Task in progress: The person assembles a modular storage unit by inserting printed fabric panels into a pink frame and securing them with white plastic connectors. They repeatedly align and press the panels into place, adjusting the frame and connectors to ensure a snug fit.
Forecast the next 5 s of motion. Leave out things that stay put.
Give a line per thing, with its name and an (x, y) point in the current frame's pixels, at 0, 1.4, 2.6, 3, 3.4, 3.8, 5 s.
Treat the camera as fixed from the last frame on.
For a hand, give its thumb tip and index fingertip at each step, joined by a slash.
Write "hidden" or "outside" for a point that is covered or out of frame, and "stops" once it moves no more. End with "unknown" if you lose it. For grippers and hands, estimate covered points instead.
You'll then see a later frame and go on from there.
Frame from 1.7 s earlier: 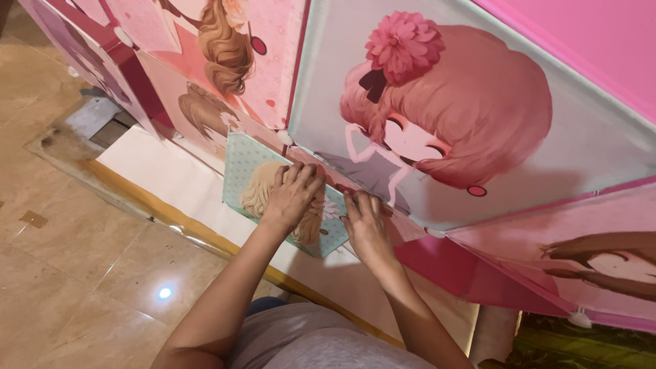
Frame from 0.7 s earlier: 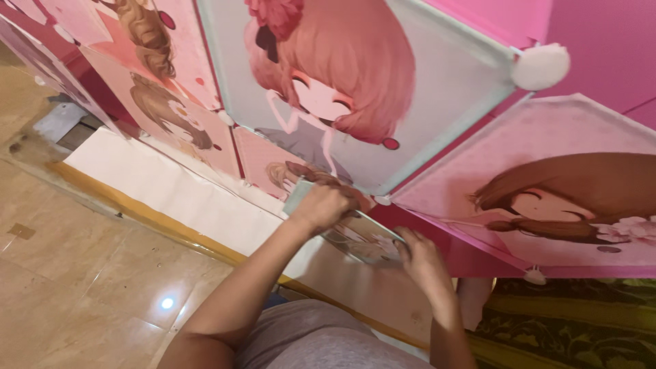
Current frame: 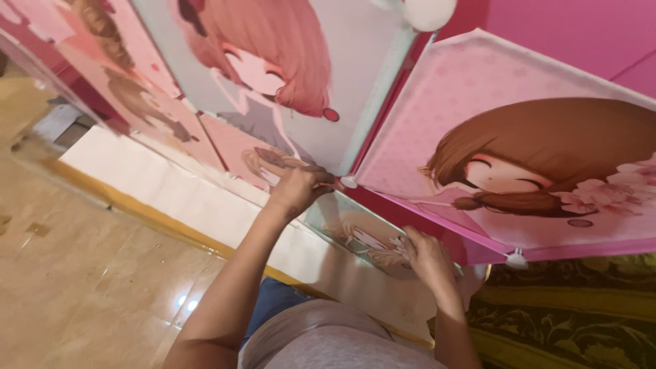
mint green panel with blonde girl print: (369, 234) (405, 237) stops
left hand: (330, 190)/(332, 183) (354, 189)/(359, 181) (355, 189)/(365, 183) stops
right hand: (403, 237)/(408, 233) (445, 238)/(448, 233) (446, 244)/(449, 238) (443, 245)/(447, 241) (444, 246)/(445, 239) (443, 246)/(445, 240) (441, 248)/(447, 246)

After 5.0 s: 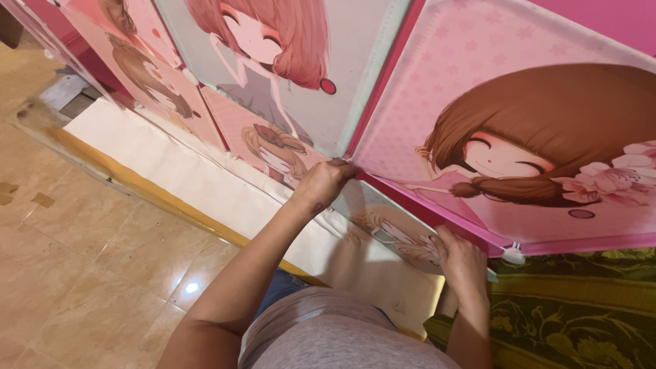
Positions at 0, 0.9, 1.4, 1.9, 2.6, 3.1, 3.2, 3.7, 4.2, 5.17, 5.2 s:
left hand: (346, 176)/(355, 172) (363, 200)/(375, 181) (364, 207)/(385, 189) (365, 211)/(385, 187) (367, 215)/(387, 190) (368, 214)/(388, 191) (366, 213)/(388, 193) (348, 197)/(352, 177) (341, 177)/(340, 162) (335, 179)/(341, 165) (334, 180)/(342, 165)
right hand: (433, 239)/(439, 237) (433, 235)/(436, 229) (429, 234)/(433, 225) (422, 232)/(401, 197) (420, 235)/(400, 202) (420, 233)/(401, 203) (420, 233)/(401, 203) (420, 233)/(401, 202) (418, 232)/(400, 201) (414, 226)/(398, 197) (414, 226)/(398, 197)

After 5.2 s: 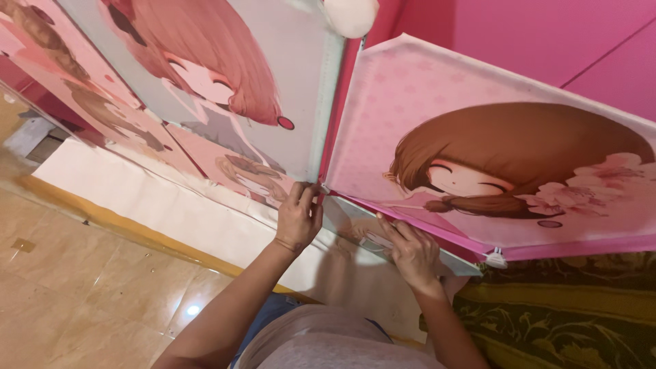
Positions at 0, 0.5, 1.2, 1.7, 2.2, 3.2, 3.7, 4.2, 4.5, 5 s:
mint green panel with blonde girl print: (375, 235) (385, 241) (402, 252) (399, 246) (392, 243) (385, 242) (389, 243) (388, 247) (391, 246) (386, 241)
left hand: (316, 203)/(321, 188) (328, 227)/(341, 202) (360, 229)/(373, 217) (349, 219)/(362, 208) (332, 219)/(347, 202) (339, 213)/(339, 213) (344, 228)/(364, 209) (349, 229)/(365, 213) (344, 230)/(365, 212) (341, 230)/(360, 209)
right hand: (400, 239)/(380, 214) (408, 241)/(399, 219) (463, 276)/(462, 260) (461, 271)/(458, 251) (460, 269)/(461, 251) (467, 274)/(470, 273) (466, 267)/(471, 265) (462, 272)/(467, 272) (462, 275)/(474, 275) (397, 244)/(399, 230)

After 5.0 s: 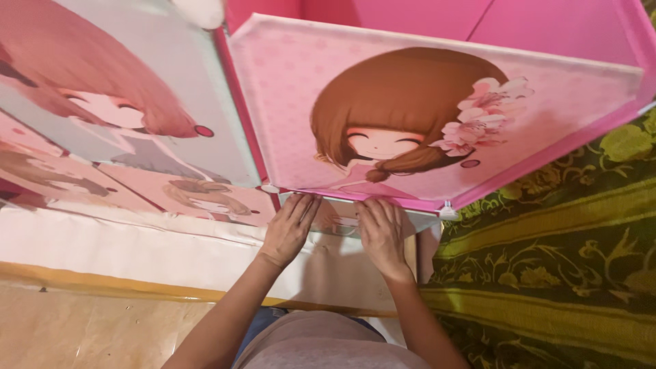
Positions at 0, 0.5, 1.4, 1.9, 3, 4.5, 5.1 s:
pink panel with brown-haired girl and flowers: (395, 120) (395, 120) (395, 120) (395, 120) (395, 120) (395, 120) (416, 114)
left hand: (306, 219)/(317, 194) (290, 212)/(286, 192) (265, 204)/(267, 189) (272, 221)/(270, 195) (303, 210)/(314, 191) (310, 213)/(320, 199) (457, 146)/(485, 107)
right hand: (361, 218)/(360, 204) (338, 214)/(329, 196) (329, 218)/(324, 198) (350, 222)/(338, 202) (407, 216)/(405, 209) (397, 221)/(404, 215) (477, 197)/(497, 187)

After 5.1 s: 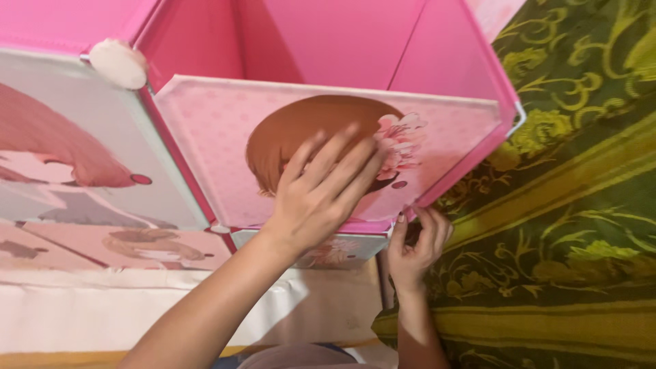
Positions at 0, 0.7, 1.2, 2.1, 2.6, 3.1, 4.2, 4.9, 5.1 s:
mint green panel with blonde girl print: (316, 250) (318, 263) stops
pink panel with brown-haired girl and flowers: (323, 159) (320, 172) (323, 173) (324, 171) (326, 178) (329, 171) (323, 171) (328, 172) (329, 175)
left hand: (363, 180)/(377, 148) (449, 119)/(414, 128) (453, 122)/(419, 128) (416, 126)/(423, 103) (224, 117)/(213, 82) (199, 105)/(207, 93) (343, 103)/(334, 101) (347, 101)/(337, 98) (337, 109)/(334, 96)
right hand: (403, 216)/(417, 206) (428, 208)/(449, 191) (430, 208)/(441, 194) (427, 207)/(435, 199) (397, 232)/(399, 221) (402, 227)/(403, 218) (398, 232)/(400, 223) (401, 235)/(401, 227) (401, 235)/(412, 221)

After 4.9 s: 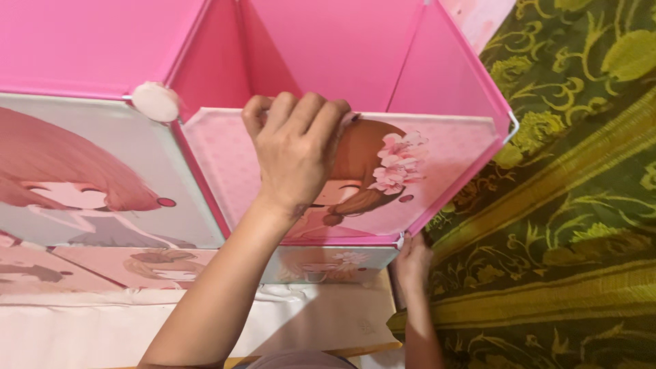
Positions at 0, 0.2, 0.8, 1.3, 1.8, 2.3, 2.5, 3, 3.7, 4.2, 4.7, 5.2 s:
pink panel with brown-haired girl and flowers: (333, 176) (335, 179) (341, 174) (349, 162) (327, 187) (327, 187) (327, 187) hidden hidden hidden hidden hidden
left hand: (350, 110)/(341, 108) (341, 119)/(338, 106) (204, 169)/(167, 127) (159, 205)/(104, 165) outside outside outside outside outside outside outside outside
right hand: (406, 233)/(407, 225) (407, 234)/(417, 219) (408, 178)/(430, 147) (379, 120)/(384, 94) (155, 198)/(141, 177) (61, 239)/(39, 219) (67, 231)/(39, 207) (54, 214)/(31, 198) outside outside outside outside

